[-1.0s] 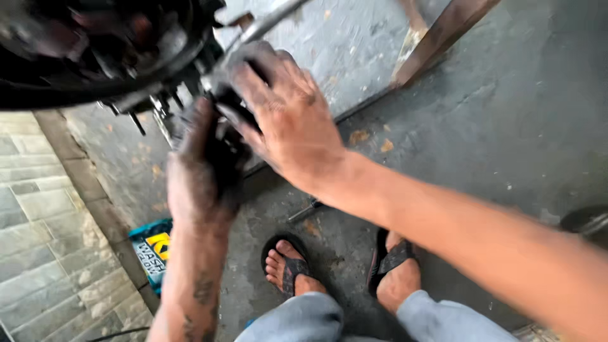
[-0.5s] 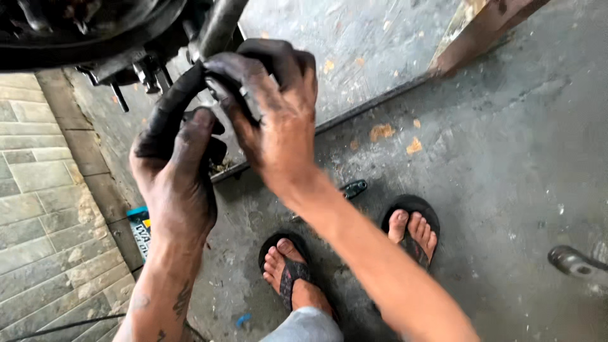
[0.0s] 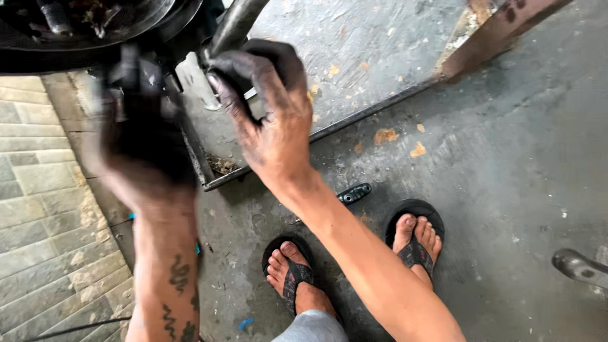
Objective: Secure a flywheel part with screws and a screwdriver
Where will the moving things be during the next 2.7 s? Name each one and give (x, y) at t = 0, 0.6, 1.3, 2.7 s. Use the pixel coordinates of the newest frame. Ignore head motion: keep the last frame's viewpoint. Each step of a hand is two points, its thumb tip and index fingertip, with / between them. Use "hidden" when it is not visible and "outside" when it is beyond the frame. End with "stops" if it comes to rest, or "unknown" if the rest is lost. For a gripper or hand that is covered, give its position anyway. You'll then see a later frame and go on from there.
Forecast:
small metal screw: (206, 63) (185, 58) (141, 37) hidden
left hand: (101, 94)/(120, 58) outside outside outside
right hand: (216, 76)/(227, 54) (194, 80)/(199, 57) (150, 57)/(152, 44) (160, 3)/outside

